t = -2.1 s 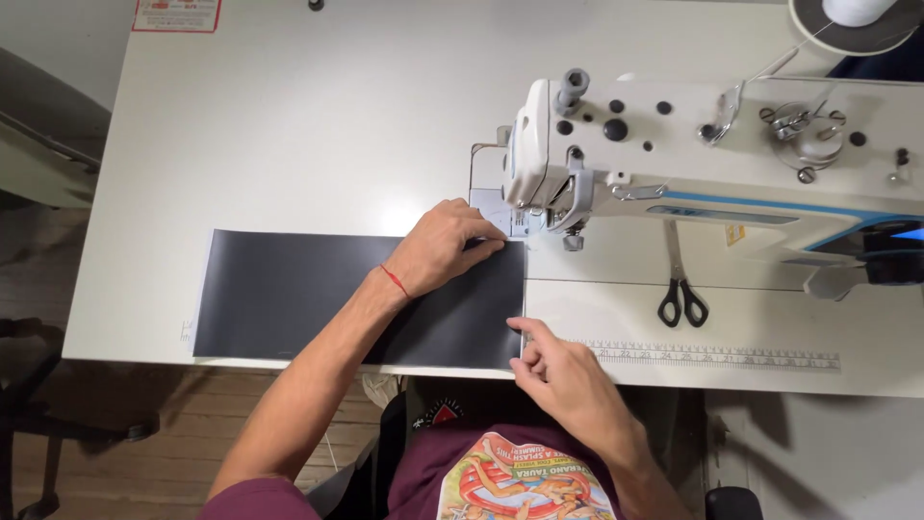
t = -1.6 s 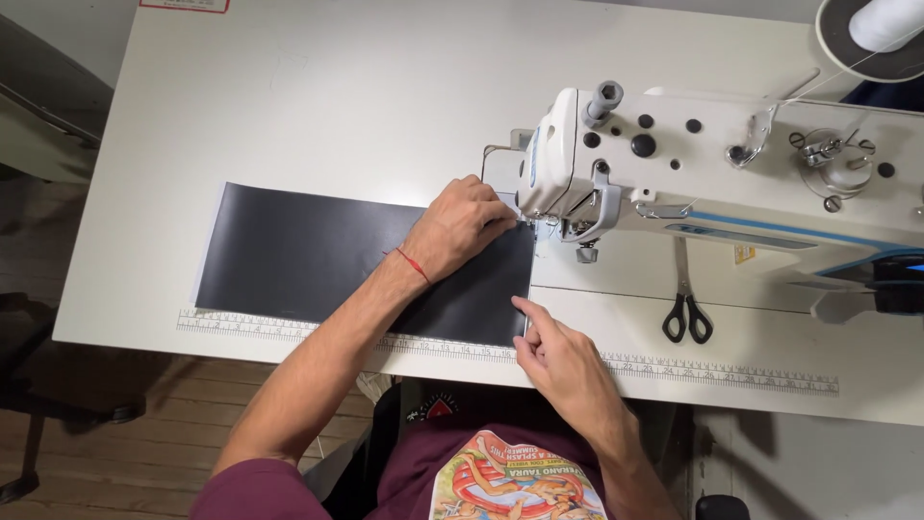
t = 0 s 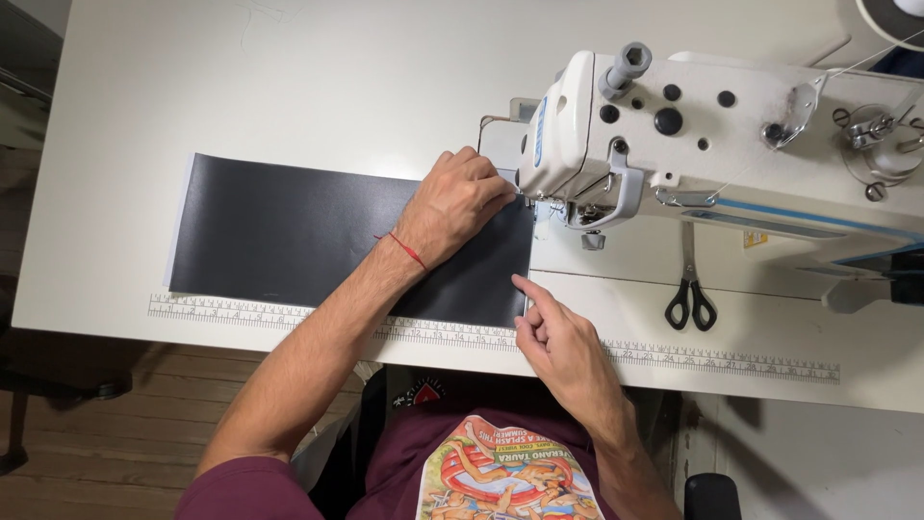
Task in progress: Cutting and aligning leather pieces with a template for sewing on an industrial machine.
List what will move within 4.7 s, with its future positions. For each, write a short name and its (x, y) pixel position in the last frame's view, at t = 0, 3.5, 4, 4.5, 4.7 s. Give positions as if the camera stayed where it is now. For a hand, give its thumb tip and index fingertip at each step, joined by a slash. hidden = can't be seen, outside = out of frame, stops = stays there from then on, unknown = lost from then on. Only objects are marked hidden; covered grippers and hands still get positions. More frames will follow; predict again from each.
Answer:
black leather strip: (354, 241) (392, 265) (382, 264) stops
left hand: (509, 196)/(503, 197) (543, 321)/(549, 225) (535, 324)/(542, 220) (529, 327)/(539, 231) (532, 326)/(540, 232)

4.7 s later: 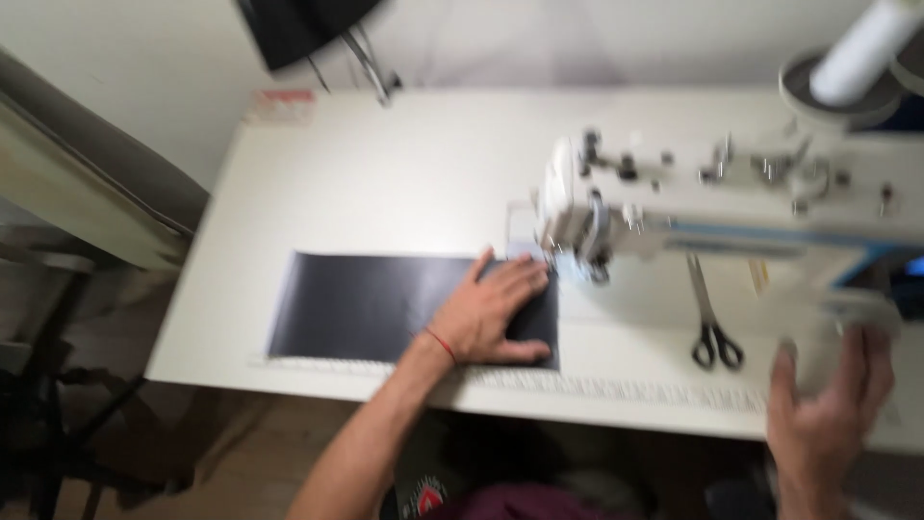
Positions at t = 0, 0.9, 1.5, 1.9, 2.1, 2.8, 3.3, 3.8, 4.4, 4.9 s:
black leather strip: (419, 309) (412, 303) (411, 302) (415, 296) (416, 297) (418, 285) (421, 277) (421, 268) stops
left hand: (544, 351)/(544, 274) (544, 347)/(540, 275) (545, 351)/(542, 276) (549, 349)/(547, 272) (549, 344)/(547, 269) (552, 330)/(549, 254) (554, 322)/(543, 255) (555, 309)/(545, 253) (549, 312)/(553, 261) (546, 311)/(549, 261)
right hand: (787, 344)/(850, 322) (794, 348)/(814, 326) (786, 347)/(846, 328) (562, 392)/(560, 357) (557, 386)/(555, 358) (553, 369)/(557, 344) (553, 358)/(560, 335) (560, 349)/(556, 328) (568, 323)/(554, 305) (560, 329)/(553, 306)

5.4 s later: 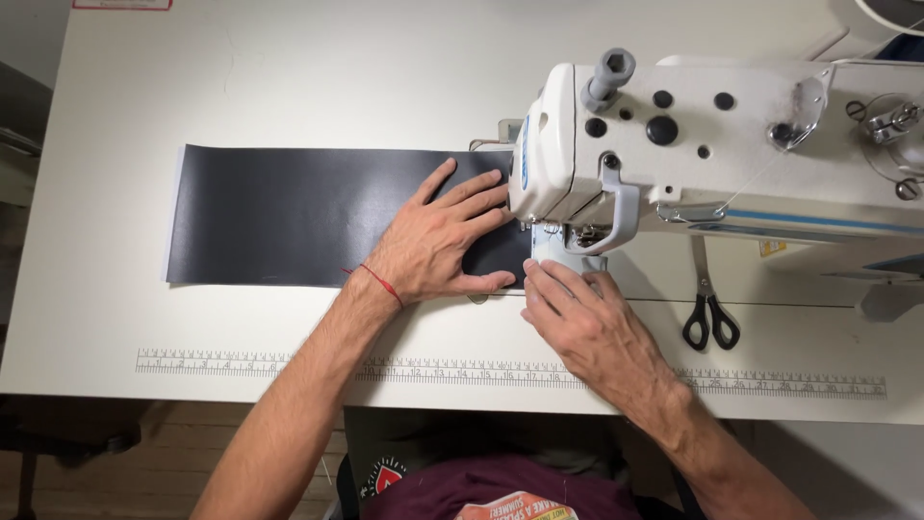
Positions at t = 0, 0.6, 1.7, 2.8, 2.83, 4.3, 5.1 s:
black leather strip: (351, 218) (352, 202) (356, 166) (344, 152) (342, 149) (253, 234) (250, 232)
black-handled scissors: (705, 293) (705, 293) (705, 293) (705, 293) (705, 293) (673, 355) (442, 242)
left hand: (510, 277)/(514, 216) (513, 262)/(517, 203) (512, 235)/(519, 167) (506, 216)/(519, 149) (506, 216)/(519, 147) (386, 101)/(384, 99) (325, 74)/(336, 87)
right hand: (534, 312)/(524, 290) (521, 304)/(529, 274) (526, 288)/(537, 243) (814, 336)/(870, 311) (800, 341)/(842, 316) (722, 373)/(709, 327) (461, 272)/(432, 272)

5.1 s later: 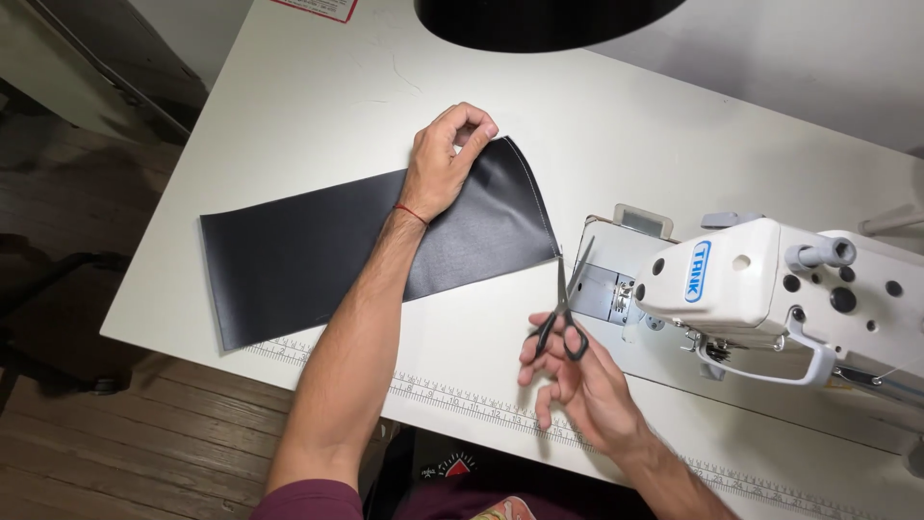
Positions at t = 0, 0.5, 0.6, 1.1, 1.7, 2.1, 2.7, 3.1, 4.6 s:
black leather strip: (375, 243) (379, 242) (379, 242) (380, 245) (395, 245) (405, 267) (573, 450) (635, 497) (615, 445)
white fabric panel with eyelets: hidden hidden hidden hidden hidden (281, 295) (404, 304) (398, 323) (863, 517)
black-handled scissors: (563, 303) (572, 287) (548, 290) (498, 165) (670, 278) (742, 325) (750, 336) (750, 336) hidden
left hand: (491, 125)/(492, 136) (487, 120)/(487, 132) (488, 119)/(486, 131) (473, 108)/(477, 114) (288, 281)/(207, 273) (303, 342)/(324, 333) outside (549, 341)/(544, 284) (606, 438)/(631, 400)
right hand: (569, 333)/(529, 321) (574, 323)/(535, 302) (558, 316)/(512, 299) (488, 183)/(475, 181) unknown

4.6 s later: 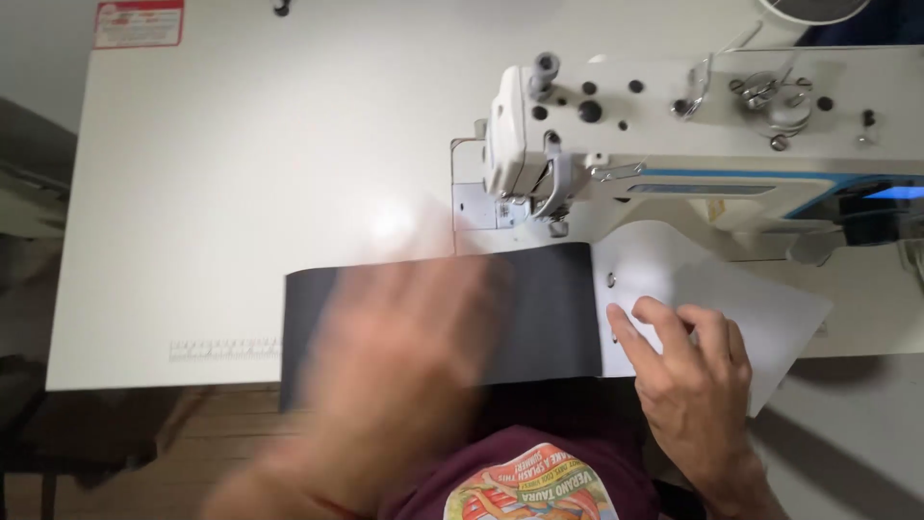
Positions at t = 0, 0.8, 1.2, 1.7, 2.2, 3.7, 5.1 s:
black leather strip: (484, 318) (381, 288) (378, 302) (378, 288) (381, 289) (352, 263) (349, 266)
white fabric panel with eyelets: (707, 303) (672, 287) (678, 279) (684, 271) (688, 265) (656, 254) (648, 258)
left hand: (448, 307)/(467, 270) (539, 339)/(526, 284) (530, 333)/(523, 267) (527, 333)/(538, 250) (548, 319)/(538, 252) (524, 303)/(515, 227) (518, 321)/(508, 230)
right hand: (654, 321)/(615, 305) (576, 345)/(586, 272) (522, 310)/(528, 240) (542, 329)/(548, 236) (541, 290)/(540, 237) (513, 270)/(514, 220) (761, 274)/(791, 243)

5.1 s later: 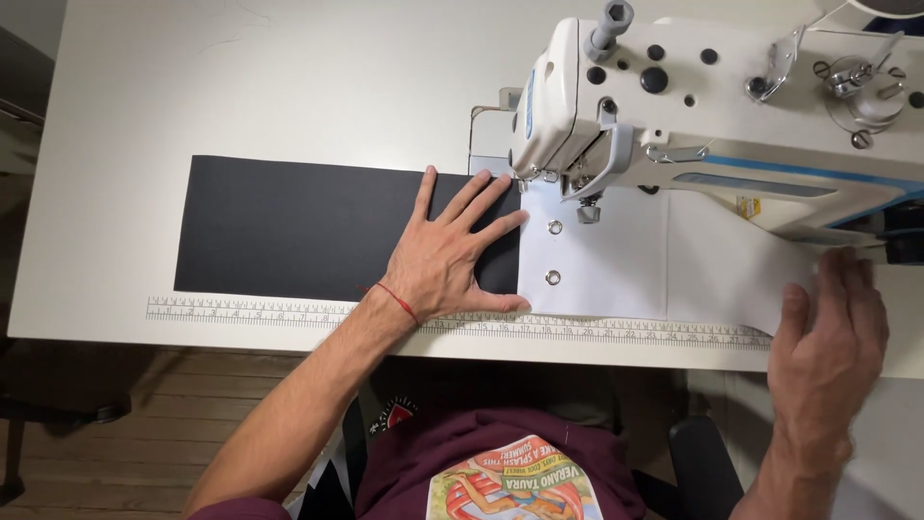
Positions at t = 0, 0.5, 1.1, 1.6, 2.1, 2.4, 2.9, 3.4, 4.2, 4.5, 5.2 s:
black leather strip: (351, 234) (349, 232) (356, 232) (356, 222) (360, 223) (357, 223) (360, 225) (360, 229) (357, 225) (356, 224) (357, 208)
white fabric panel with eyelets: (679, 257) (681, 263) (697, 263) (696, 259) (701, 260) (698, 256) (700, 256) (699, 257) (688, 254) stops
left hand: (528, 311)/(526, 212) (528, 313)/(527, 214) (530, 306)/(532, 213) (534, 297)/(535, 206) (533, 292)/(537, 209) (534, 291)/(535, 206) (528, 195)/(516, 199) (517, 137)/(508, 145) (519, 274)/(523, 210) (516, 286)/(532, 211) (519, 271)/(523, 196)
right hand: (790, 285)/(827, 256) (779, 288)/(822, 253) (522, 256)/(537, 199) (524, 251)/(540, 195) (536, 202)/(557, 201) (541, 203)/(555, 204) (533, 211)/(538, 214) (529, 214)/(535, 213) (522, 269)/(533, 205) (521, 274)/(535, 208) (531, 257)/(544, 192)

